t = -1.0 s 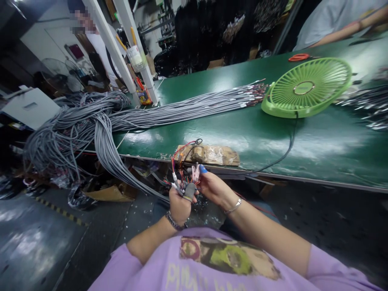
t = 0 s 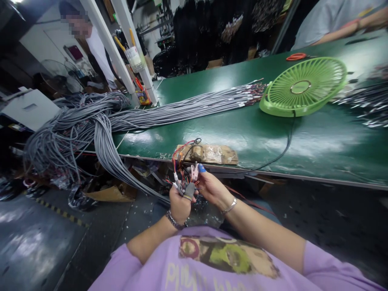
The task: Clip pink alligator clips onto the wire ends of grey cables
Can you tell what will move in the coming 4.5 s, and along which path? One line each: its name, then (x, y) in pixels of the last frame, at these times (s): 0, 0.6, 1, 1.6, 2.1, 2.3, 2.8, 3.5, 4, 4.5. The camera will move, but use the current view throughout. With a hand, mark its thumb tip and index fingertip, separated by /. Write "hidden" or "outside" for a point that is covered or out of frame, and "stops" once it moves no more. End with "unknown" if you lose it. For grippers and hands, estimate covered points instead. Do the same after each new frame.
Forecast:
bundle of grey cables: (121, 170) (119, 170) (118, 169) (119, 170) (120, 180) (119, 182) (118, 187) (116, 186) (114, 182) (115, 172)
left hand: (194, 183)/(191, 187) (188, 188)/(188, 195) (188, 187)/(186, 195) (188, 189)/(186, 195) (189, 194)/(190, 197) (191, 196)/(190, 202) (205, 211)/(197, 202) (184, 200)/(194, 205) (183, 186)/(194, 196) (203, 194)/(196, 206)
right hand: (197, 164)/(190, 173) (202, 172)/(198, 181) (202, 179)/(201, 187) (202, 188)/(203, 191) (209, 194)/(209, 196) (212, 197)/(213, 197) (198, 217)/(196, 211) (204, 201)/(205, 198) (198, 202)/(201, 202) (194, 190)/(200, 193)

